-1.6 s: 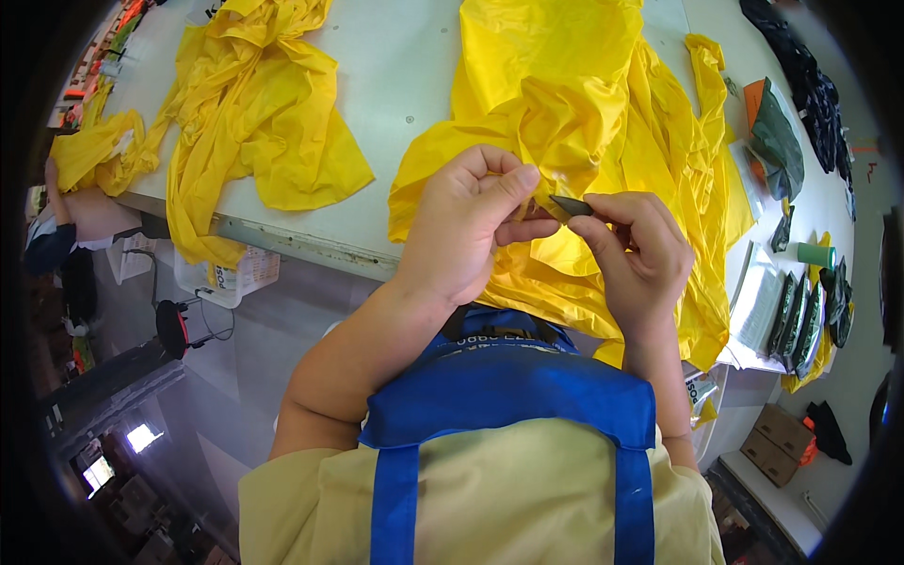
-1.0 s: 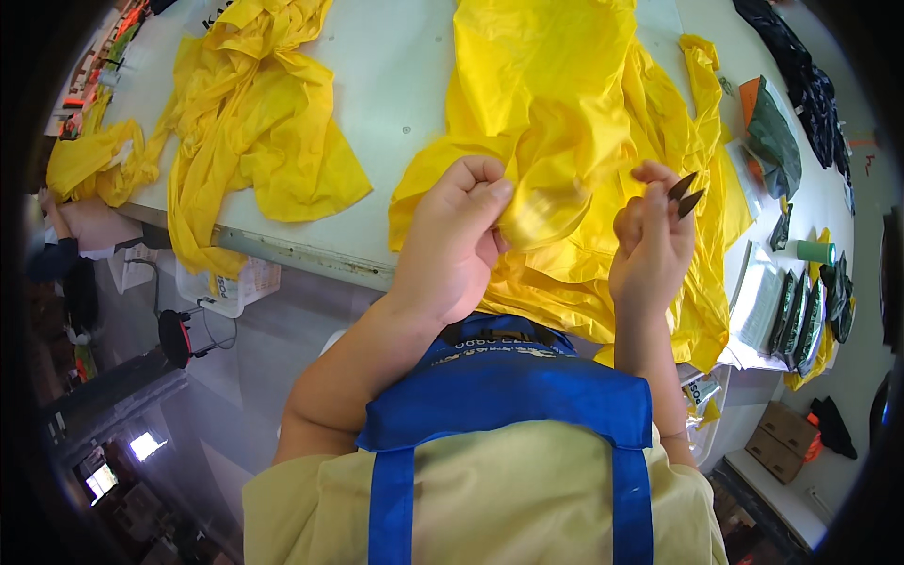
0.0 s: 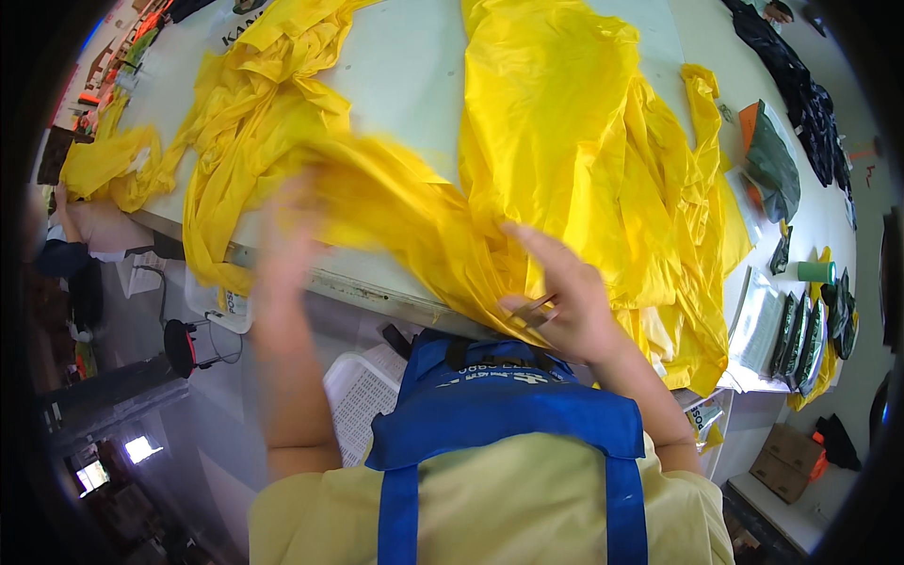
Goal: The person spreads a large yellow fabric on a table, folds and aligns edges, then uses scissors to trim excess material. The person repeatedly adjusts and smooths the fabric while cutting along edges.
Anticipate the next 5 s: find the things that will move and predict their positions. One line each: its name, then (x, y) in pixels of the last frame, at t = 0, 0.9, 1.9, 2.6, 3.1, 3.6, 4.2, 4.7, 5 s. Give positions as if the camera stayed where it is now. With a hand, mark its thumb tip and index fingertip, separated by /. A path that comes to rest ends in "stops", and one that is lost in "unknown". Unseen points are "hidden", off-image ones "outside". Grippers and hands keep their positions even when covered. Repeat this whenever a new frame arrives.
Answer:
yellow raincoat jacket: (558, 184) (544, 174) (569, 174) (524, 187) (531, 185) (542, 178) (514, 185) (522, 163) (539, 172)
small black thread snips: (534, 311) (612, 229) (636, 280) (609, 188) (592, 192) (694, 247) (621, 98) (541, 295) (627, 222)
left hand: (302, 203)/(308, 179) (443, 222)/(445, 207) (550, 161)/(557, 153) (467, 154)/(500, 147) (443, 169)/(479, 158) (436, 175)/(463, 165) (532, 300)/(533, 268) (515, 152)/(495, 106) (517, 208)/(520, 172)
right hand: (525, 290)/(520, 237) (596, 233)/(602, 222) (623, 276)/(617, 265) (600, 197)/(600, 182) (589, 195)/(593, 179) (663, 231)/(667, 220) (613, 100)/(605, 99) (545, 290)/(527, 268) (630, 207)/(605, 190)

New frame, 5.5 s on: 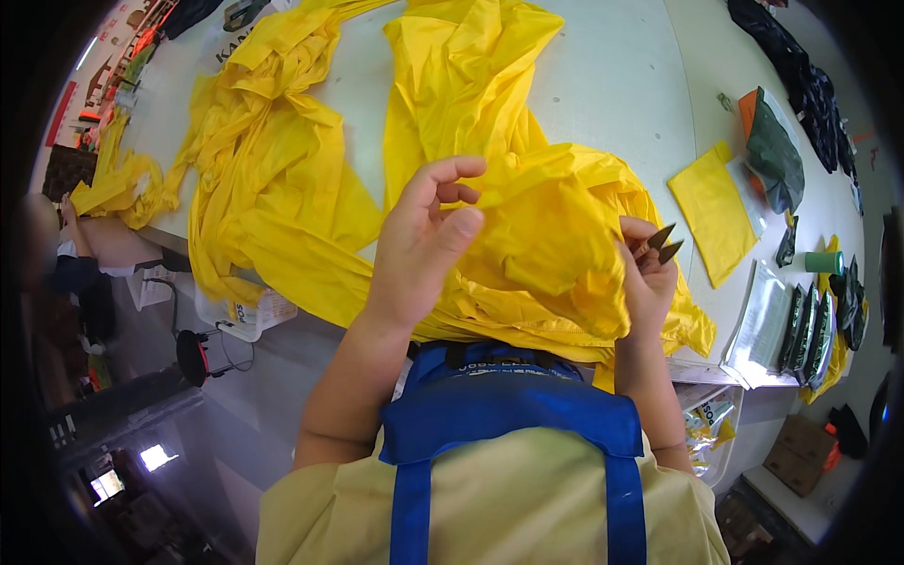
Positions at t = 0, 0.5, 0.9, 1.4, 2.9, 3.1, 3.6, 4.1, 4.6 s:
yellow raincoat jacket: (508, 205) (523, 224) (528, 227) (560, 233) (536, 220) (540, 218) (532, 218) (534, 202) (531, 185)
small black thread snips: (657, 249) (638, 272) (670, 246) (637, 266) (704, 269) (717, 249) (624, 231) (566, 222) (529, 218)
left hand: (483, 217)/(478, 170) (444, 194)/(472, 179) (565, 212)/(582, 196) (592, 226)/(604, 218) (479, 231)/(491, 182) (487, 236)/(492, 170) (487, 183)/(457, 132) (559, 298)/(566, 274) (460, 98)/(455, 95)
right hand: (605, 243)/(613, 221) (653, 218)/(639, 211) (688, 246)/(658, 232) (627, 281)/(665, 262) (653, 265)/(677, 266) (665, 260)/(687, 244) (845, 196)/(835, 171) (515, 167)/(530, 146) (530, 224)/(527, 210)

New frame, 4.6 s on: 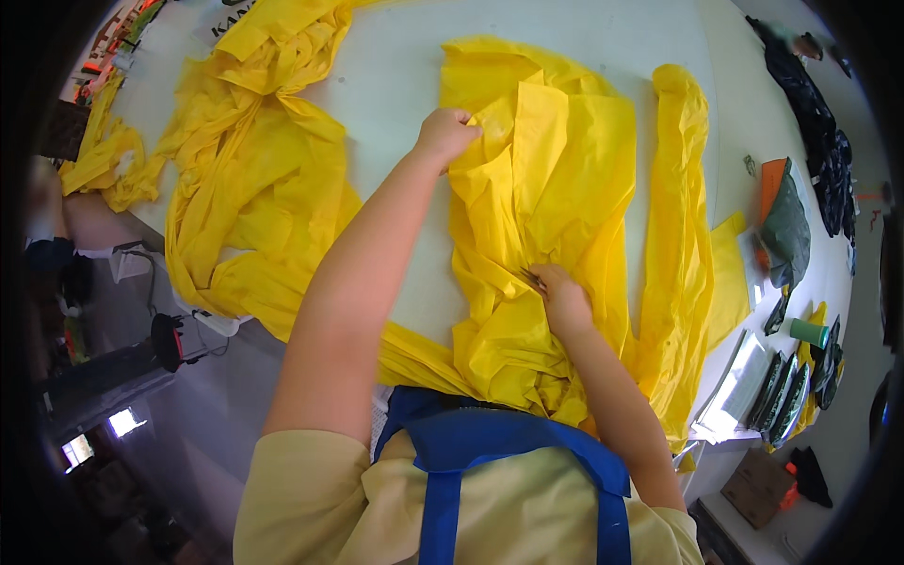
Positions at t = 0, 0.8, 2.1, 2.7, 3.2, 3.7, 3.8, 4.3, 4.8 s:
yellow raincoat jacket: (544, 247) (517, 201) (600, 264) (607, 302) (594, 290) (601, 286) (608, 301) (605, 297) (595, 297)
small black thread snips: (535, 280) (589, 141) (740, 273) (684, 374) (664, 377) (674, 369) (717, 357) (679, 324) (745, 312)
left hand: (481, 133)/(475, 124) (363, 203)/(348, 156) (584, 271)/(587, 246) (620, 385)/(624, 353) (650, 330)/(652, 310) (628, 325)/(638, 307) (624, 332)/(636, 316) (629, 347)/(625, 327) (581, 313)/(576, 289)
right hand: (536, 286)/(534, 271) (586, 155)/(585, 149) (729, 269)/(714, 262) (663, 380)/(663, 368) (649, 385)/(644, 378) (668, 374)/(666, 363) (684, 358)/(688, 338) (640, 348)/(644, 329) (709, 323)/(709, 307)

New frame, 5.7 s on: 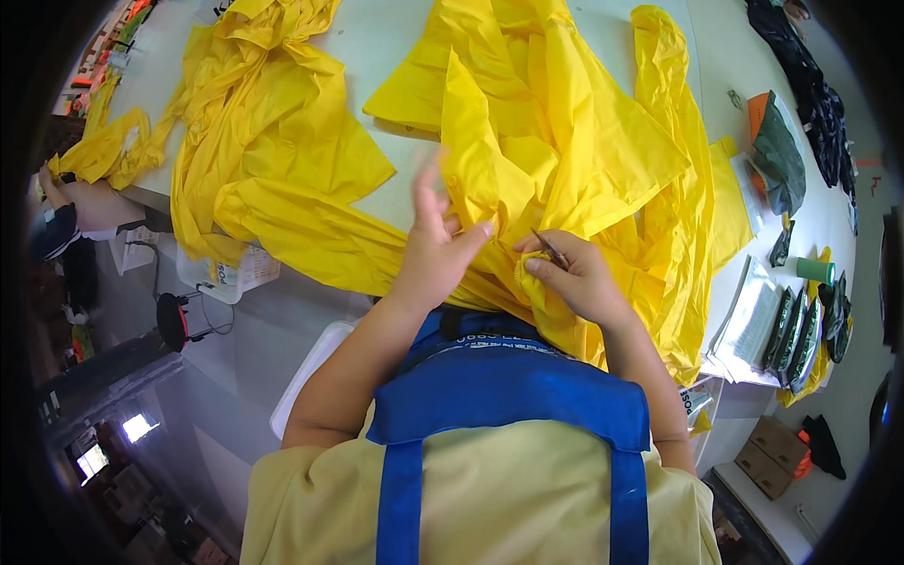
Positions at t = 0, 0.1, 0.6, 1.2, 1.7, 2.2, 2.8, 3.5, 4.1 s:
yellow raincoat jacket: (544, 177) (544, 180) (555, 190) (576, 189) (573, 187) (582, 198) (570, 179) (589, 160) (562, 160)
small black thread snips: (552, 251) (559, 249) (583, 256) (633, 251) (621, 248) (674, 227) (797, 238) (728, 160) (513, 43)
left hand: (483, 219)/(464, 173) (495, 242)/(488, 192) (531, 261)/(526, 241) (555, 252)/(564, 247) (567, 265)/(579, 259) (530, 249)/(522, 232) outside (363, 25)/outside (467, 5)/outside
right hand: (528, 269)/(523, 254) (533, 267)/(527, 253) (551, 271)/(549, 259) (597, 254)/(598, 250) (593, 259)/(605, 264) (657, 241)/(675, 214) (781, 242)/(774, 239) (686, 355)/(684, 358) (498, 58)/(507, 94)

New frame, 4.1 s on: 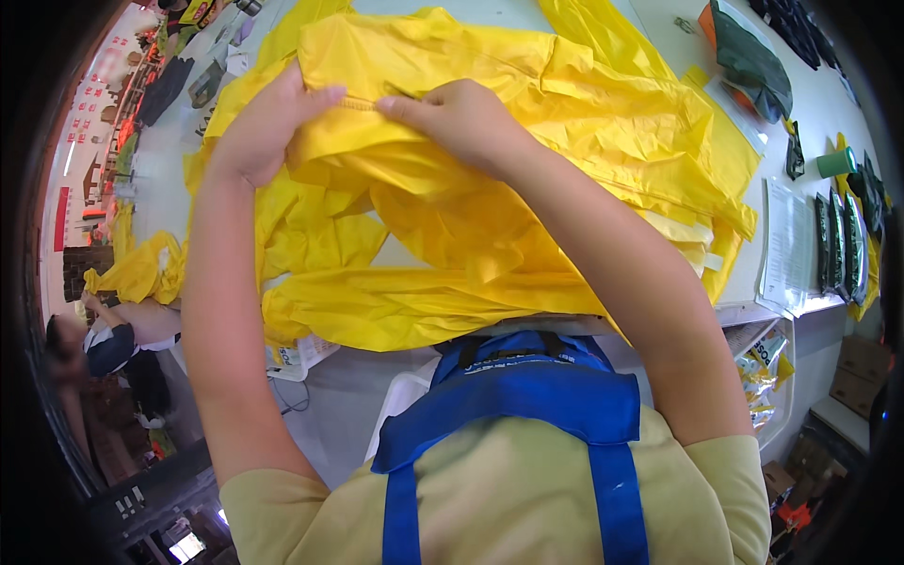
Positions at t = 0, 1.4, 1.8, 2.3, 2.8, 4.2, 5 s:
yellow raincoat jacket: (494, 177) (550, 179) (540, 214) (529, 219) (541, 214) (608, 200) (606, 196)
small black thread snips: (410, 96) (738, 273) (689, 262) (662, 254) (657, 254) (703, 335) (698, 316)
left hand: (342, 97)/(350, 60) (171, 60)/(194, 48) (333, 115)/(319, 80) (564, 235)/(562, 228) (559, 232)/(554, 225) (693, 292)/(699, 285) (693, 282)/(696, 278)
right hand: (399, 118)/(430, 139) (727, 279)/(728, 293) (683, 262)/(688, 260) (655, 266)/(662, 262) (652, 266)/(659, 262) (690, 339)/(712, 330) (694, 323)/(712, 317)

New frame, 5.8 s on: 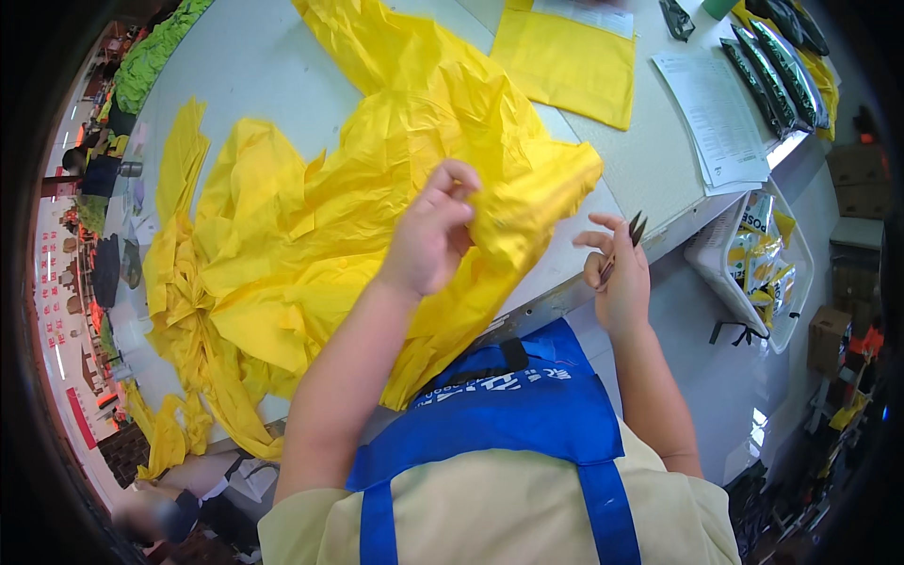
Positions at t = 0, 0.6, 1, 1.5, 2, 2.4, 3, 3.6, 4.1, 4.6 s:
yellow raincoat jacket: (388, 219) (429, 214) (401, 246) (405, 227) (400, 228) (385, 250) (372, 275) (362, 280) (348, 281) (302, 296)
small black thread snips: (627, 240) (691, 153) (442, 217) (439, 210) (438, 209) (428, 232) (410, 297) (411, 267) (404, 307) (333, 338)
left hand: (484, 217)/(489, 196) (461, 313)/(440, 274) (363, 266)/(353, 245) (343, 271)/(338, 267) (344, 267)/(335, 266) (405, 311)/(394, 318) (408, 338)/(401, 339) (406, 339)/(400, 340) (313, 345)/(303, 339) (296, 346)/(292, 339)
right hand: (623, 225)/(597, 226) (675, 165)/(677, 144) (448, 222)/(446, 205) (435, 223)/(449, 214) (439, 228)/(448, 213) (422, 251)/(432, 235) (411, 311)/(416, 292) (402, 294)/(409, 279) (415, 310)/(402, 308) (335, 316)/(289, 327)

